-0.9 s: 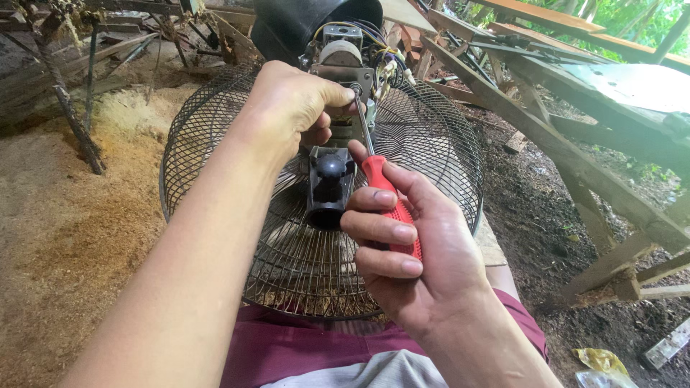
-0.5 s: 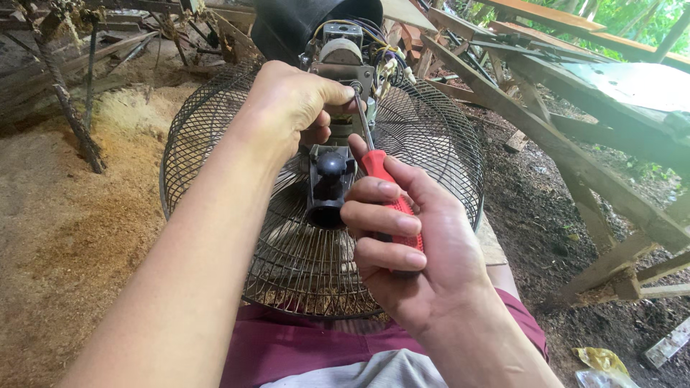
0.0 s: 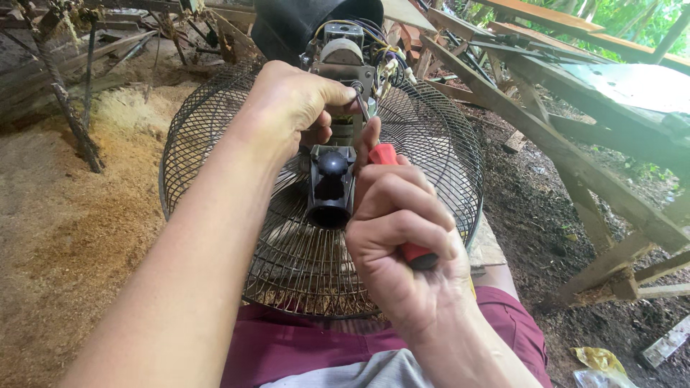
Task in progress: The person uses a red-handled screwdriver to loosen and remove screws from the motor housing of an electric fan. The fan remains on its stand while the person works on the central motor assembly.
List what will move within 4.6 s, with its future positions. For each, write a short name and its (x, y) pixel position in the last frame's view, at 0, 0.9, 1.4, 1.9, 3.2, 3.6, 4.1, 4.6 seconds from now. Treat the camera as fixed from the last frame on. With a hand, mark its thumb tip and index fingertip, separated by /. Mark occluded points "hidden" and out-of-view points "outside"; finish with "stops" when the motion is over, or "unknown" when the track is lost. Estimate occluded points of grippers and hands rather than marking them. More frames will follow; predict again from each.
red-handled screwdriver: (384, 161) (363, 182) (374, 177) (372, 172) (374, 177) (374, 174) (383, 171) (376, 177)
left hand: (352, 91)/(347, 100) (356, 90)/(357, 98) (363, 90)/(370, 97) (355, 91)/(370, 99) (349, 83)/(359, 89) (346, 82)/(354, 86) (351, 82)/(358, 84) (345, 83)/(357, 91)
right hand: (400, 156)/(378, 120) (368, 152)/(354, 187) (401, 165)/(371, 188) (371, 175)/(345, 197) (376, 168)/(359, 180) (370, 170)/(355, 190) (399, 156)/(376, 170) (374, 170)/(355, 191)

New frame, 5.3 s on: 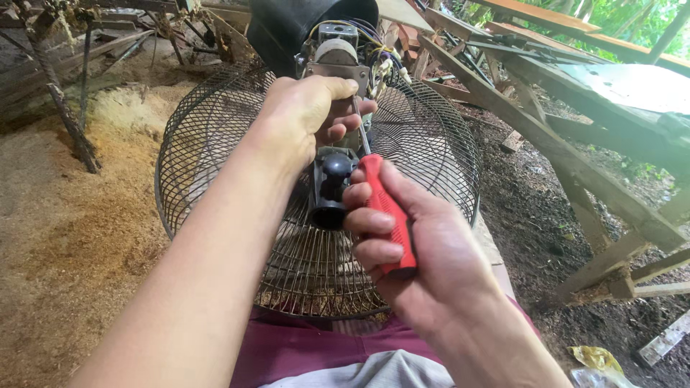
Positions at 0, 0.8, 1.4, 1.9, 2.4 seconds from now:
right hand: (389, 151)/(362, 171) (388, 160)/(374, 179) (388, 152)/(375, 172) (392, 149)/(376, 170) (395, 152)/(385, 171)

